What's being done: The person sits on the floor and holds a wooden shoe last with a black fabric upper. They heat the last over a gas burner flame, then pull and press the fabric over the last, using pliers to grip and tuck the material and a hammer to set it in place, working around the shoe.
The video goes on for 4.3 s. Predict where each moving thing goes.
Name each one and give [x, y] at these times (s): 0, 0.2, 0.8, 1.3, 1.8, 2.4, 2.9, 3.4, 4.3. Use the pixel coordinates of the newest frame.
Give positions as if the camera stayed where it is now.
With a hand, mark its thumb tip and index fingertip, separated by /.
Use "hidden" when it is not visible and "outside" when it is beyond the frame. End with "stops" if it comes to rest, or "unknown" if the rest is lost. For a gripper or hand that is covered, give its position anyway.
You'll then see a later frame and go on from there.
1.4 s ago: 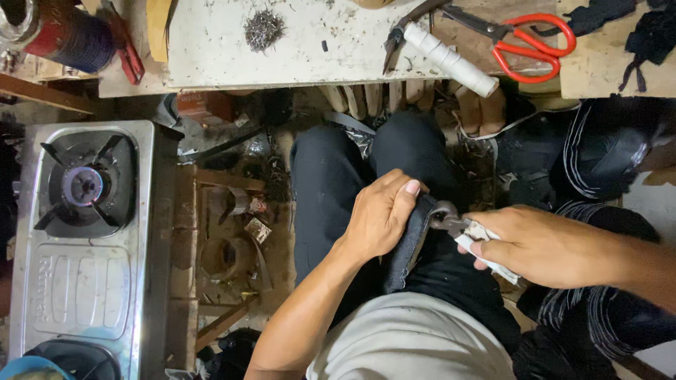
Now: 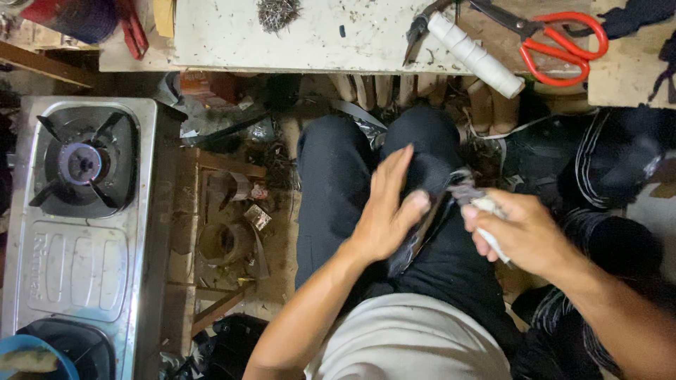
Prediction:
wooden shoe last with black fabric upper: [417, 214] [423, 199] [376, 149] [388, 160] [401, 161] [405, 159] [409, 161] [411, 164] [416, 162]
pliers with white-wrapped handles: [477, 212] [489, 204] [383, 199] [381, 205] [396, 211] [403, 204] [419, 197] [438, 200] [440, 204]
left hand: [422, 205]/[410, 164] [411, 250]/[392, 197] [336, 185]/[340, 156] [348, 193]/[355, 167] [368, 197]/[375, 169] [378, 194]/[387, 166] [389, 187]/[396, 157] [398, 185]/[405, 154] [409, 183]/[416, 147]
right hand: [469, 213]/[467, 222] [482, 205]/[471, 208] [384, 208]/[372, 200] [387, 221]/[383, 194] [400, 225]/[393, 201] [417, 216]/[417, 189] [425, 210]/[425, 182] [438, 208]/[434, 201] [440, 206]/[433, 198]

